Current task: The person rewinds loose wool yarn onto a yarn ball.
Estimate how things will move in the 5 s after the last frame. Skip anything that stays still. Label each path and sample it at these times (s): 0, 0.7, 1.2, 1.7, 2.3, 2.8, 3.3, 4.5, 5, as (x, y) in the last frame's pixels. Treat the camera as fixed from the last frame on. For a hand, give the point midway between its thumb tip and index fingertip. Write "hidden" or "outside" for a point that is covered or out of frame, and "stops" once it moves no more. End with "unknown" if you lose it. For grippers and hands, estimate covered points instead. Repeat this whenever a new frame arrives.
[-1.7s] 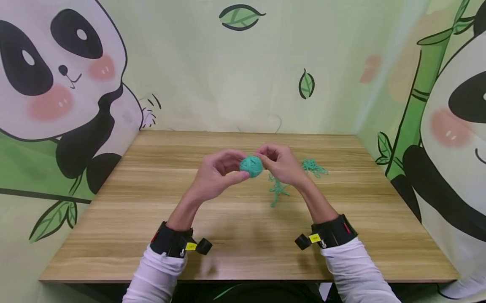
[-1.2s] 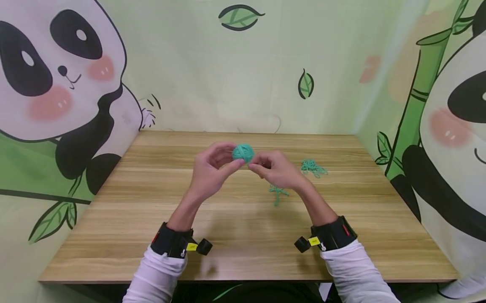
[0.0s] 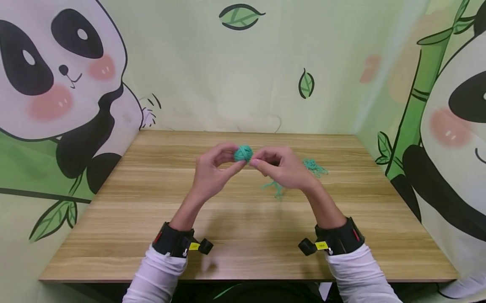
teal yarn ball: (244, 155) (254, 170) (255, 174) (253, 170) (245, 154) (243, 153) (243, 155) (252, 171) (253, 174)
left hand: (240, 157) (248, 171) (249, 174) (246, 170) (240, 157) (238, 155) (239, 157) (247, 170) (247, 173)

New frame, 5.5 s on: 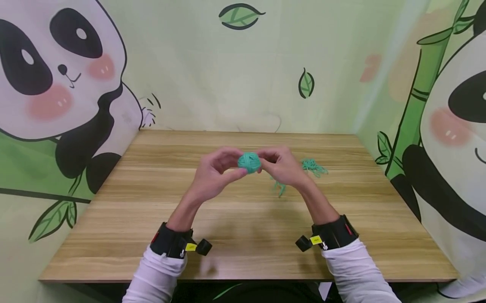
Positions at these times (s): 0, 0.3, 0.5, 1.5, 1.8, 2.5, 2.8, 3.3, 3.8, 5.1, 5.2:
teal yarn ball: (249, 163) (242, 153) (241, 152) (244, 156) (246, 161) (254, 173) (254, 176) (254, 174) (247, 161) stops
left hand: (242, 163) (237, 154) (236, 153) (241, 158) (243, 160) (248, 173) (247, 175) (246, 173) (241, 161) (243, 162) (244, 163)

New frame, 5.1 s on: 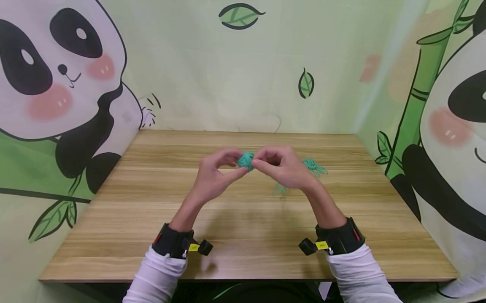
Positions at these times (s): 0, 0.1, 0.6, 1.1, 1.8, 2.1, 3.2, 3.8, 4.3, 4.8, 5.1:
teal yarn ball: (247, 162) (247, 163) (253, 171) (255, 176) (255, 174) (251, 163) (244, 157) (249, 166) (254, 174) stops
loose teal yarn: (283, 189) (283, 189) (283, 184) (281, 184) (286, 186) (312, 167) stops
left hand: (243, 162) (244, 163) (248, 172) (248, 175) (248, 173) (245, 163) (240, 159) (245, 165) (247, 174) stops

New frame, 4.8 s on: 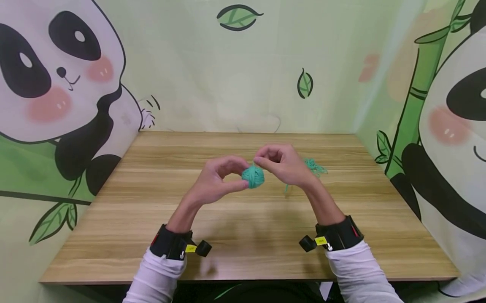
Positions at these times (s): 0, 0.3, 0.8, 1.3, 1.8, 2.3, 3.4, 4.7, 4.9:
teal yarn ball: (253, 177) (253, 177) (247, 165) (242, 156) (241, 155) (244, 160) (252, 170) stops
left hand: (246, 175) (245, 175) (241, 165) (236, 157) (235, 156) (239, 161) (245, 167) (249, 171) (251, 173)
right hand: (252, 161) (253, 161) (251, 162) (247, 174) (245, 179) (247, 176) (251, 163) stops

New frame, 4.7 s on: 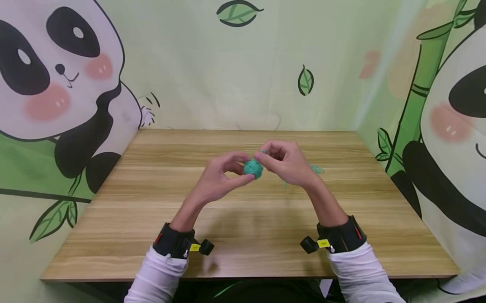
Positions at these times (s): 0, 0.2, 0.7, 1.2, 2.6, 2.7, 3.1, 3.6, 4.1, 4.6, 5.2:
teal yarn ball: (253, 169) (254, 171) (251, 172) (253, 171) (248, 163) (246, 162) (244, 158) (245, 159) (248, 165) (255, 173) (253, 168)
loose teal yarn: (315, 169) (316, 169) (317, 169) (316, 170) (308, 168) (308, 168) (307, 168) (310, 168) (297, 175) (284, 181) (312, 175)
left hand: (249, 169) (251, 171) (251, 170) (250, 168) (245, 163) (243, 161) (242, 158) (242, 160) (246, 165) (250, 173) (247, 168)
right hand: (255, 159) (254, 159) (254, 156) (253, 154) (252, 172) (249, 174) (245, 177) (248, 171) (252, 161) stops

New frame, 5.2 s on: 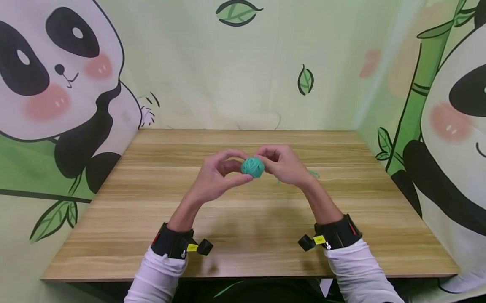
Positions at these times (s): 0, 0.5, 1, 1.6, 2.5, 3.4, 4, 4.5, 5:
teal yarn ball: (253, 167) (251, 164) (245, 155) (246, 157) (254, 174) (251, 165) (244, 152) (236, 146) (240, 151)
loose teal yarn: (312, 174) (312, 174) (308, 172) (303, 178) (293, 189) (293, 188) (293, 190) (295, 193) (295, 194)
left hand: (246, 168) (244, 165) (240, 157) (243, 160) (248, 174) (244, 166) (238, 156) (233, 148) (236, 152)
right hand: (251, 160) (252, 158) (250, 170) (250, 167) (251, 159) (252, 161) (253, 166) (249, 176) (249, 175)

